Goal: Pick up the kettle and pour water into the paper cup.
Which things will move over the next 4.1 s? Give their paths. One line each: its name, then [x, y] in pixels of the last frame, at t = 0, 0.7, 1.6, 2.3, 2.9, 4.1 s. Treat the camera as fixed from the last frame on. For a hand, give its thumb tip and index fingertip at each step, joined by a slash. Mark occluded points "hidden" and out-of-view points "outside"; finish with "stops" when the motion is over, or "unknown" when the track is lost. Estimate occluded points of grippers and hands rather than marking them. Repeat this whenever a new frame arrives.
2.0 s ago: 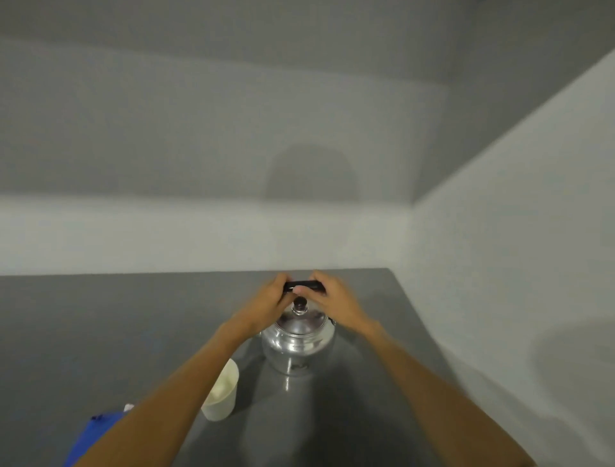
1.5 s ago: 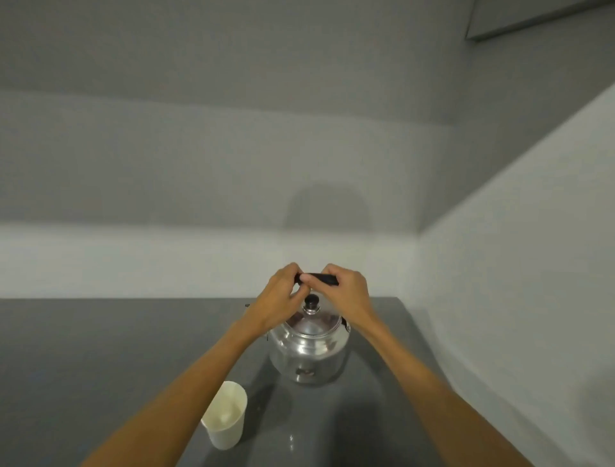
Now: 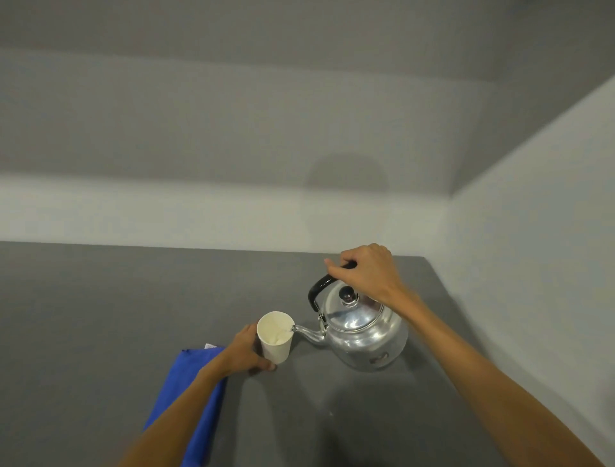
silver kettle with black handle: [362, 324] [361, 317] [362, 314] [364, 313] [368, 308] [374, 296]
left hand: [274, 371]/[270, 327] [289, 358]/[268, 326] stops
right hand: [328, 260]/[352, 279] [330, 253]/[355, 270] [331, 247]/[356, 266] [331, 244]/[358, 263] [335, 237]/[362, 257] [336, 224]/[363, 243]

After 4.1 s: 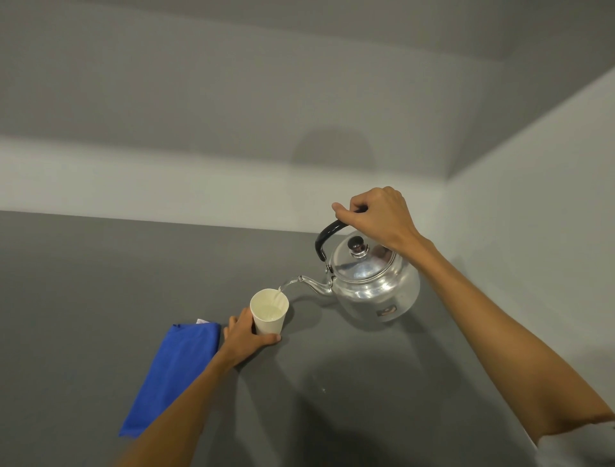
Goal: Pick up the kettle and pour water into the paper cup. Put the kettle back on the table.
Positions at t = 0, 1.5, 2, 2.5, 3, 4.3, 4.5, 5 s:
silver kettle with black handle: [372, 276] [372, 274] [372, 271] [364, 269] [354, 284] [338, 267] [337, 268] [333, 270]
left hand: [280, 334]/[261, 305] [281, 335]/[261, 304] [280, 336]/[260, 306] [228, 324]/[248, 312] [332, 208]/[339, 220] [343, 218]/[330, 237] [342, 219]/[332, 236] [302, 230]/[298, 234]
right hand: [337, 203]/[363, 223] [336, 198]/[362, 219] [333, 194]/[360, 216] [348, 180]/[377, 208] [360, 204]/[374, 230] [345, 213]/[344, 232] [343, 210]/[344, 233] [307, 219]/[307, 220]

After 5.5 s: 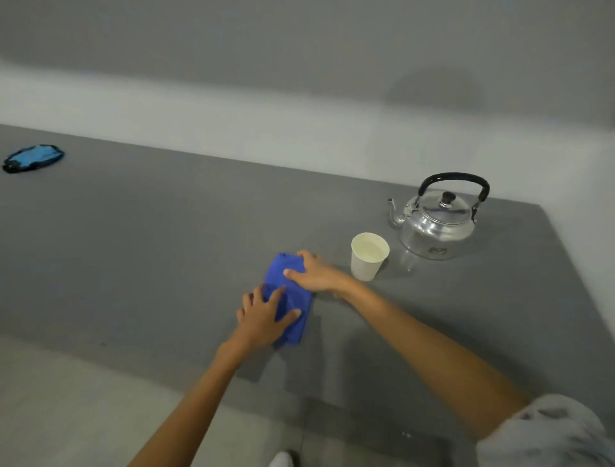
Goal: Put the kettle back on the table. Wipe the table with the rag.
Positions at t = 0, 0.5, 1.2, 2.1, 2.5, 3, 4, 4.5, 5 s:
folded blue rag: [286, 298] [280, 290] [336, 330] [376, 332] [362, 363] [407, 321] [421, 295] [452, 386] [424, 305]
left hand: [299, 311]/[283, 285] [301, 335]/[295, 320] [315, 309]/[320, 304] [318, 308]/[309, 280] stops
right hand: [284, 271]/[298, 256] [304, 259]/[304, 253] [333, 300]/[335, 287] [359, 313]/[369, 288] [332, 348]/[329, 318] [384, 304]/[392, 282] [399, 280]/[409, 263] [428, 370]/[434, 340] [397, 291]/[406, 270]

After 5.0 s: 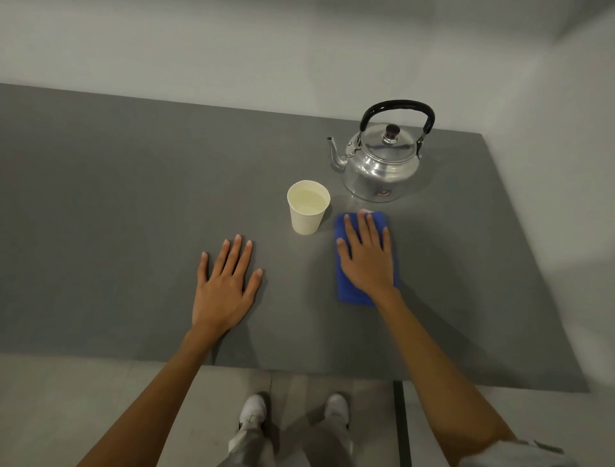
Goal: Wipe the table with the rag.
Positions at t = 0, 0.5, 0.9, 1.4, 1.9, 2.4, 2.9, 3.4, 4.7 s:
folded blue rag: [366, 258] [419, 299] [351, 269] [378, 298] [343, 343] [289, 298] [292, 297] [257, 329] [265, 335]
left hand: [258, 271]/[247, 240] [258, 272]/[246, 240] [257, 271]/[247, 240] [258, 270]/[247, 241] [252, 271]/[246, 243] [255, 267]/[249, 248] [332, 296]/[317, 260] [295, 330]/[281, 293] [305, 337]/[294, 305]
right hand: [343, 241]/[351, 217] [397, 276]/[403, 253] [330, 251]/[336, 227] [357, 273]/[368, 247] [323, 334]/[323, 300] [276, 273]/[280, 251] [365, 302]/[363, 280] [360, 305]/[366, 278] [359, 303]/[366, 281]

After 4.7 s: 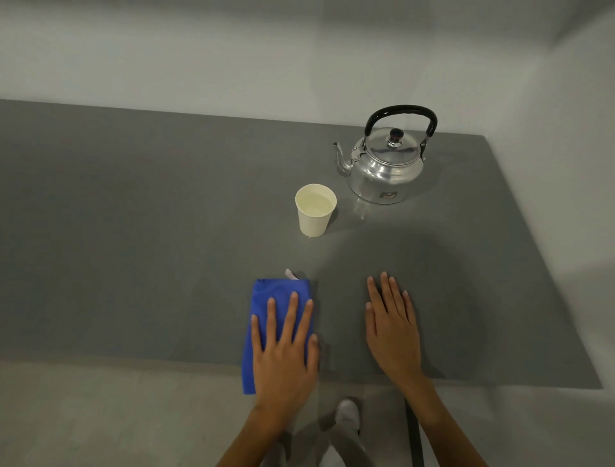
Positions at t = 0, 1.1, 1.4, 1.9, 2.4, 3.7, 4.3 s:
folded blue rag: [278, 335] [273, 328] [272, 276] [231, 318] [245, 260] [213, 313] [230, 332]
left hand: [316, 336]/[305, 306] [311, 329]/[306, 297] [301, 272]/[302, 245] [263, 306]/[251, 277] [274, 251]/[268, 225] [251, 300]/[237, 273] [227, 370]/[219, 372]
right hand: [369, 302]/[374, 281] [369, 299]/[374, 281] [370, 303]/[374, 283] [371, 303]/[374, 282] [368, 301]/[374, 278] [364, 301]/[370, 277] [218, 294]/[233, 268]

